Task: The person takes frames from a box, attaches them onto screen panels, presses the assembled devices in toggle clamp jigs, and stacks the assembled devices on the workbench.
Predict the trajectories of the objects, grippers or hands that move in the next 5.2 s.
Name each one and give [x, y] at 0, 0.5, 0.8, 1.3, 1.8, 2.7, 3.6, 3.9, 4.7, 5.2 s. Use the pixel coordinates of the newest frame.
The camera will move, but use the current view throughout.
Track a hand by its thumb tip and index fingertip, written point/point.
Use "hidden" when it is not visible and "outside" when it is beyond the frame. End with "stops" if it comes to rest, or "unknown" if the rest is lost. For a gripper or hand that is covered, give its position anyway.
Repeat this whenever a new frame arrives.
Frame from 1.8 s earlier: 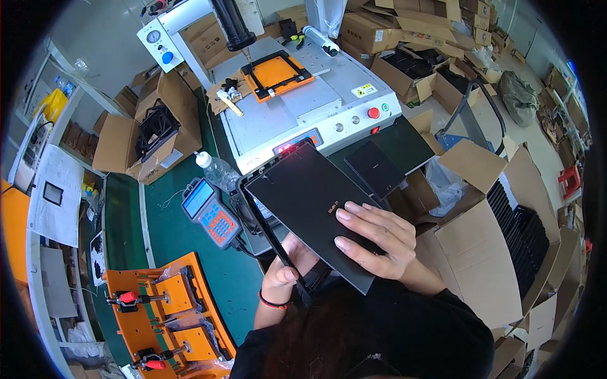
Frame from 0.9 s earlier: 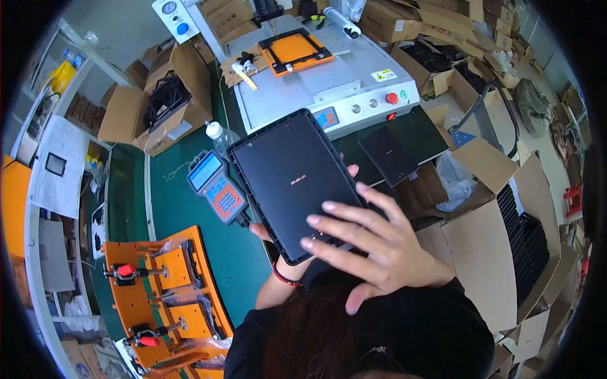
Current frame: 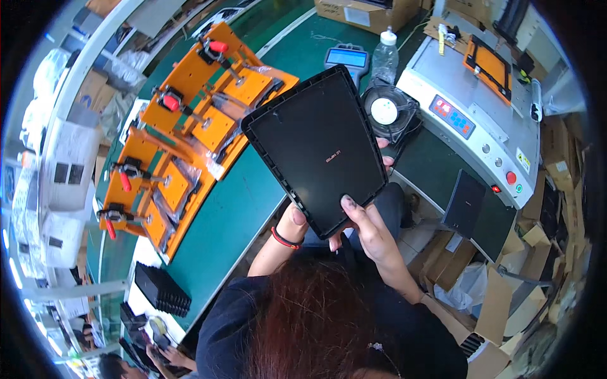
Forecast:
black screen panel: [318, 150] [207, 182] [191, 204] [235, 182] [245, 207] [180, 239] [177, 238] [173, 238] hidden hidden
black plastic frame: [316, 152] [206, 183] [191, 206] [236, 183] [245, 208] [181, 240] [178, 239] [174, 239] hidden hidden
red-handled toggle clamp: [114, 218] [114, 218] [114, 218] [114, 218] [108, 222] [100, 211] stops
left hand: [301, 193]/[362, 127] [206, 252]/[237, 147] [187, 255]/[199, 173] [170, 220]/[147, 219] [100, 219]/[88, 215] [164, 276]/[166, 272] [172, 262]/[175, 258] [154, 253]/[163, 255] [149, 246]/[152, 249] [149, 246]/[153, 248]
right hand: [347, 198]/[331, 210] [255, 207]/[261, 230] [242, 215]/[248, 235] [262, 202]/[267, 218] [271, 218]/[278, 232] [181, 238]/[187, 250] [176, 234]/[183, 246] [172, 239]/[178, 247] [178, 235]/[180, 238] [175, 236]/[178, 242]

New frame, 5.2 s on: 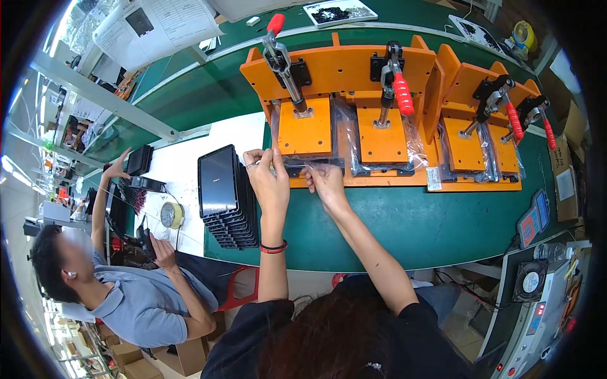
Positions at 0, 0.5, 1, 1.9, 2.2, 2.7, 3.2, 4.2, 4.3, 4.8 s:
assembled black framed panel: hidden [298, 171] [308, 176] [361, 229] [366, 207] [340, 193] [270, 245] [216, 164] stops
red-handled toggle clamp: [277, 53] [277, 53] [277, 53] [295, 74] [279, 83] [286, 84] stops
clear plastic film: [305, 163] [305, 160] [321, 161] [321, 161] hidden hidden hidden hidden hidden hidden
left hand: [277, 151]/[274, 154] [263, 153]/[270, 161] [259, 146]/[248, 142] [279, 61]/[290, 62] [276, 107]/[290, 121] [315, 223]/[264, 201] [244, 255]/[261, 222] [239, 153]/[186, 150] stops
right hand: [307, 166]/[302, 173] [308, 159]/[305, 168] [307, 193]/[304, 198] [375, 275]/[382, 281] [394, 259]/[394, 262] [371, 242]/[372, 236] [324, 255]/[323, 247] [384, 240]/[383, 237] stops

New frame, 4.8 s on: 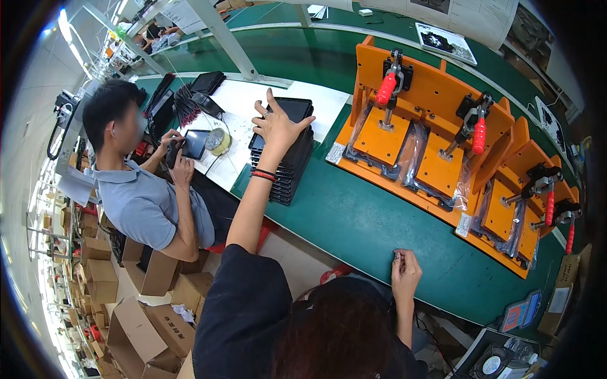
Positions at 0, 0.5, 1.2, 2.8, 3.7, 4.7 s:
left hand: [309, 120]/[266, 90] [314, 125]/[276, 100] [451, 317]/[475, 285] outside unknown
right hand: [398, 257]/[398, 254] [398, 256]/[398, 253] [449, 334]/[466, 337] outside outside outside

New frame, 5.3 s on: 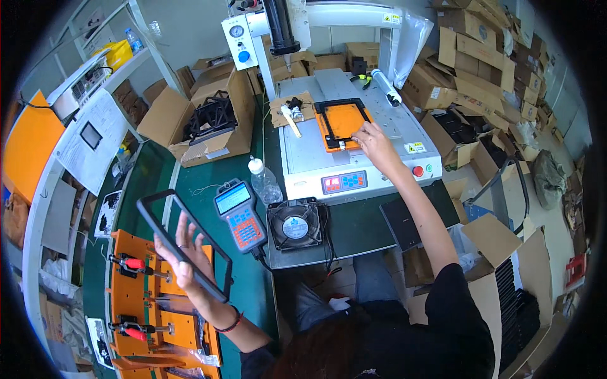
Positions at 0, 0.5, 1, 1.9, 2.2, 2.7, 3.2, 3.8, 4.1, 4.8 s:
black plastic frame: [185, 244] [332, 215] [384, 249] [241, 249] [258, 248] [270, 253] [292, 258] [313, 249] [308, 254] [324, 250]
black screen panel: [405, 222] [405, 222] [405, 222] [405, 222] [405, 222] [405, 222] [403, 225] [360, 246] [345, 255] [327, 249]
left hand: [183, 264]/[156, 225] [340, 283]/[293, 223] [280, 267]/[367, 258] [199, 291]/[274, 214] [208, 297]/[282, 218] [219, 294]/[284, 222] [241, 298]/[304, 226] [305, 286]/[340, 229] [303, 294]/[335, 241] [267, 267]/[336, 216]
right hand: [356, 142]/[357, 136] [354, 272]/[344, 164] [452, 223]/[365, 156] [421, 179]/[431, 164] [422, 182]/[431, 166] [425, 181]/[432, 169] [415, 253]/[407, 234] [385, 270]/[382, 258] [371, 281]/[367, 272] [335, 339]/[321, 284]

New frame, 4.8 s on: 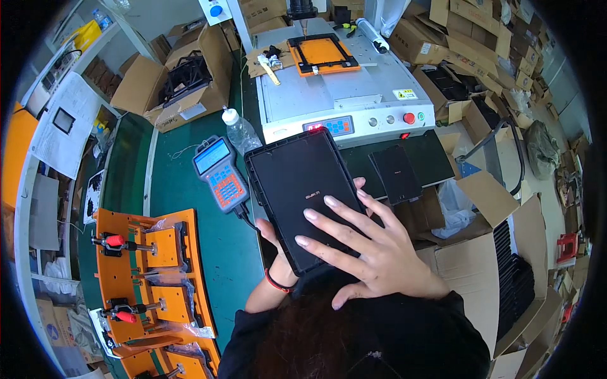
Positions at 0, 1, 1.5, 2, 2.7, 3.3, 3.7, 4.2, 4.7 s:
red-handled toggle clamp: [114, 243] [114, 243] [114, 243] [114, 237] [91, 229] stops
black plastic frame: [307, 199] [257, 324] [229, 307] [274, 224] [209, 233] [183, 233] [175, 248] hidden hidden
black screen panel: [309, 197] [256, 321] [228, 307] [272, 226] [208, 233] [182, 233] [174, 247] hidden hidden
left hand: [243, 223]/[320, 162] [269, 373]/[245, 270] outside/[186, 331] [125, 225]/[117, 220] [82, 233]/[74, 248] [247, 331]/[236, 332] [181, 271]/[169, 266] [174, 261]/[172, 263] [178, 260]/[165, 260]
right hand: [327, 304]/[306, 240] [327, 276]/[331, 278] [277, 280]/[270, 285] [319, 213]/[318, 221] [232, 221]/[243, 227] [189, 235]/[204, 235] [177, 229]/[184, 236] [180, 228]/[185, 233] [188, 233]/[194, 237]

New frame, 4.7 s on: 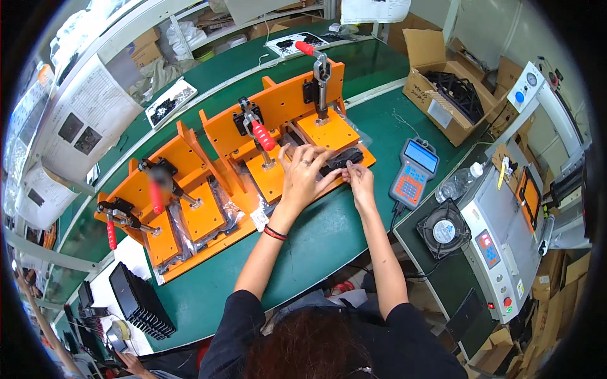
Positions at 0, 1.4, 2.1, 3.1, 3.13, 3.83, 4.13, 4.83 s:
red-handled toggle clamp: [318, 63] [324, 90] [327, 92] [327, 92] [327, 92] [327, 92] [327, 92] hidden
assembled black framed panel: [341, 160] [396, 190] [310, 255] [116, 272] [118, 271] [135, 299] hidden hidden
left hand: [334, 167]/[330, 154] [350, 90]/[341, 96] [288, 244]/[282, 214] [124, 264]/[94, 269] [126, 264]/[96, 267] [164, 267]/[133, 257] [369, 289]/[387, 265] [376, 311]/[391, 308]
right hand: [347, 162]/[344, 168] [411, 227]/[405, 230] [341, 275]/[347, 271] [288, 280]/[285, 271] [289, 279]/[286, 271] [318, 274]/[315, 263] [416, 294]/[423, 285] outside

